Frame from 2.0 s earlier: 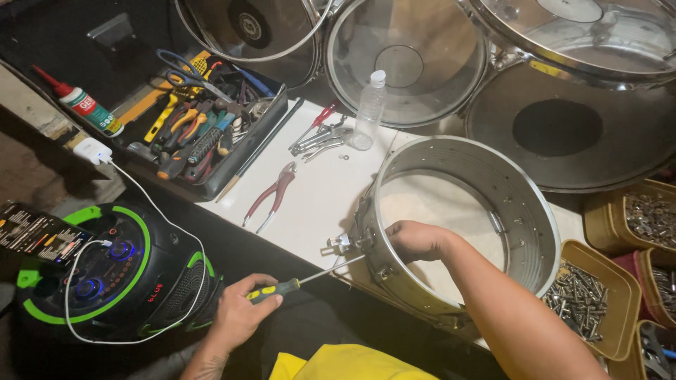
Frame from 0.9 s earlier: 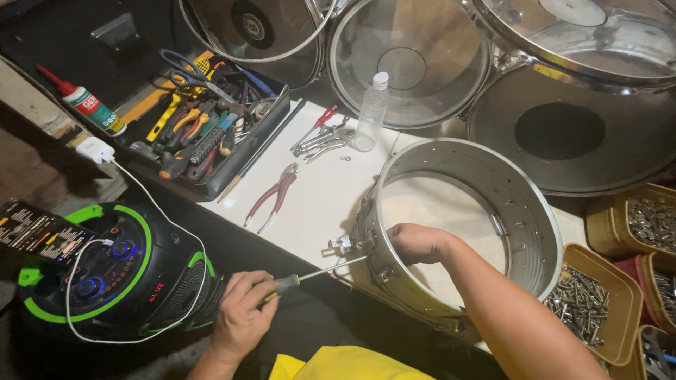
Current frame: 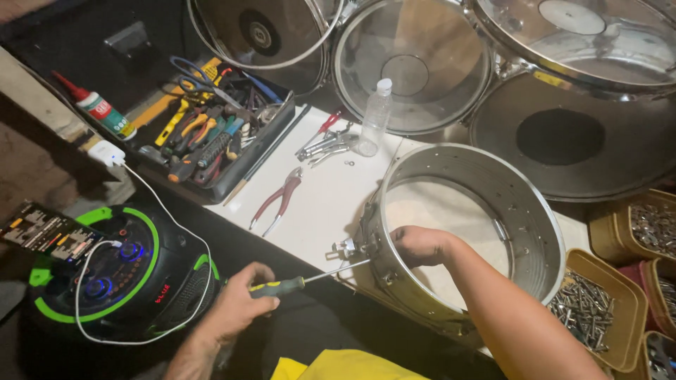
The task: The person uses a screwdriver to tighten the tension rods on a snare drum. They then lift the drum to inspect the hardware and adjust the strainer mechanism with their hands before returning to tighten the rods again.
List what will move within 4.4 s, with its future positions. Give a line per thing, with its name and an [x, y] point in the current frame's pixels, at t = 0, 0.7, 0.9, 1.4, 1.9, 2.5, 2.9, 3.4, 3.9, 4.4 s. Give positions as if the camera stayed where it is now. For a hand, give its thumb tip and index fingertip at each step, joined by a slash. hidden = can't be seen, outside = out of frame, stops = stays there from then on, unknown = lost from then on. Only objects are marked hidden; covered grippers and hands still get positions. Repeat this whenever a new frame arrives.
green and yellow screwdriver: [300, 283] [296, 289] [297, 288] [297, 287] [297, 286] [282, 287] [290, 239] [316, 231] stops
left hand: [276, 297]/[275, 283] [268, 284]/[272, 286] [265, 280]/[273, 289] [271, 296]/[271, 289] [271, 297]/[270, 289] [255, 296]/[254, 288] [287, 259]/[273, 253] [352, 266]/[348, 251] [372, 272]/[368, 254] [393, 284]/[371, 259]
right hand: [384, 260]/[377, 268] [382, 262]/[375, 261] [382, 256]/[379, 256] [383, 252]/[386, 259] [381, 251]/[382, 257] [378, 245]/[387, 251] [374, 259]/[377, 256] [378, 261]/[378, 254] [383, 259]/[380, 263] [383, 255]/[380, 259]

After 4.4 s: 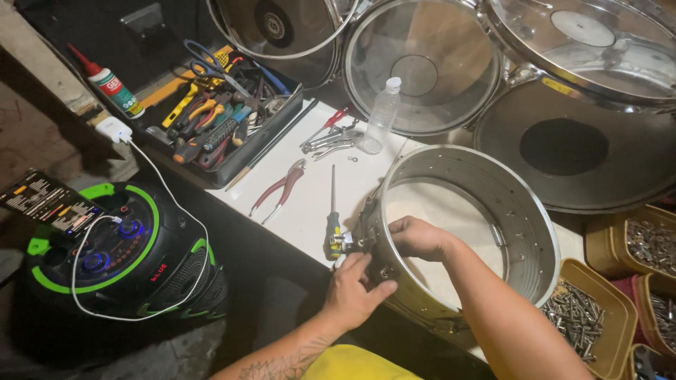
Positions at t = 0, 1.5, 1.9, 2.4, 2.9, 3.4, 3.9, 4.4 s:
left hand: [391, 280]/[371, 255] [385, 286]/[368, 254] [384, 286]/[368, 255] [339, 260]/[336, 230] [345, 247]/[348, 220] [344, 247]/[354, 213] [340, 241]/[352, 213] [341, 242]/[353, 214]
right hand: [383, 252]/[380, 255] [383, 243]/[382, 253] [384, 250]/[386, 261] [376, 252]/[382, 260] [370, 252]/[380, 260] stops

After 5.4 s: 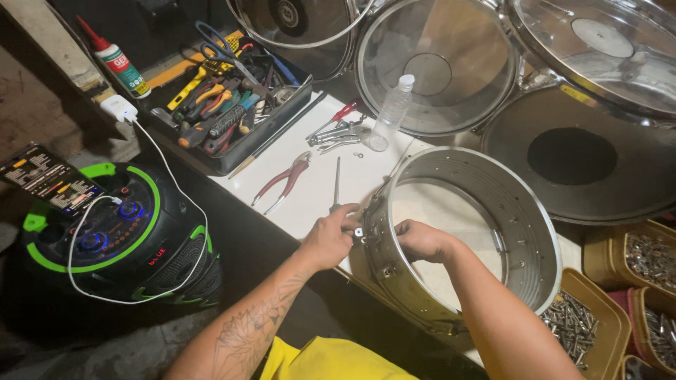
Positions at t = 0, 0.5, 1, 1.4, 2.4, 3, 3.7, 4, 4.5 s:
left hand: [348, 238]/[360, 210] [345, 235]/[358, 207] [345, 231]/[359, 208] [347, 232]/[359, 209] [347, 232]/[359, 209] [354, 235]/[356, 214] [348, 237]/[357, 221] [346, 247]/[353, 224] [352, 252]/[353, 226]

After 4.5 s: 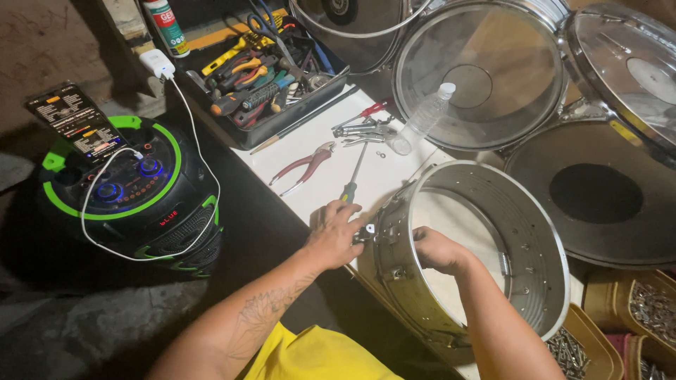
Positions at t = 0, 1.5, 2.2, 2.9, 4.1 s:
left hand: [362, 248]/[367, 222] [357, 252]/[363, 234] [361, 246]/[367, 236] [379, 250]/[380, 233] [370, 248]/[381, 235]
right hand: [387, 248]/[397, 260] [397, 248]/[398, 257] [383, 241]/[399, 253] [401, 238]/[410, 249] [394, 242]/[399, 255]

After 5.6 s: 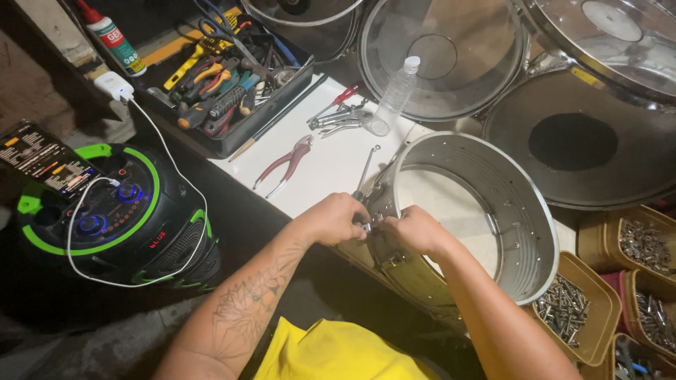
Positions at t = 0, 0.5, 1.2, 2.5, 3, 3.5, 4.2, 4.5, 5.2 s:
green and yellow screwdriver: [358, 191] [358, 191] [358, 191] [319, 186] [297, 241] [297, 237] [298, 228] [298, 231] [298, 224]
left hand: [363, 234]/[366, 222] [365, 234]/[373, 222] [354, 248]/[355, 228] [310, 203]/[309, 197] [268, 250]/[280, 241] [268, 241]/[280, 239] [277, 235]/[276, 226] [269, 224]/[275, 227] [268, 223]/[268, 211]
right hand: [378, 224]/[390, 239] [381, 218]/[391, 238] [392, 204]/[390, 232] [379, 218]/[380, 230] [382, 223]/[382, 230] [381, 222]/[381, 230] [383, 215]/[377, 225] stops

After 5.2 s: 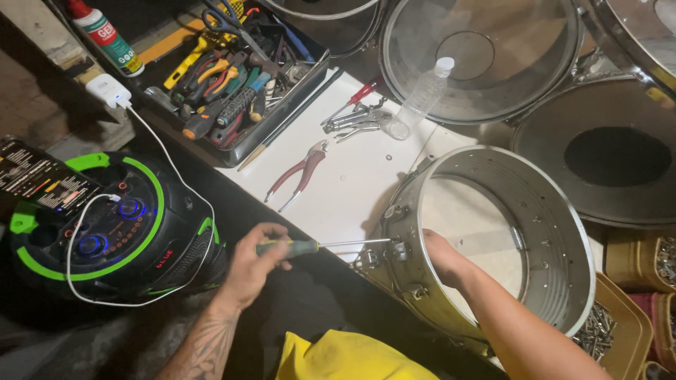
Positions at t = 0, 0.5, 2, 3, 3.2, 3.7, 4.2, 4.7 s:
green and yellow screwdriver: [316, 246] [315, 238] [314, 241] [313, 243] [314, 241] [314, 241] [297, 226] [306, 226]
left hand: [284, 247]/[282, 230] [279, 238]/[269, 214] [279, 242]/[277, 224] [275, 231]/[283, 240] [280, 232]/[282, 237] [280, 232]/[280, 237] [256, 222]/[261, 226] [271, 231]/[273, 233]

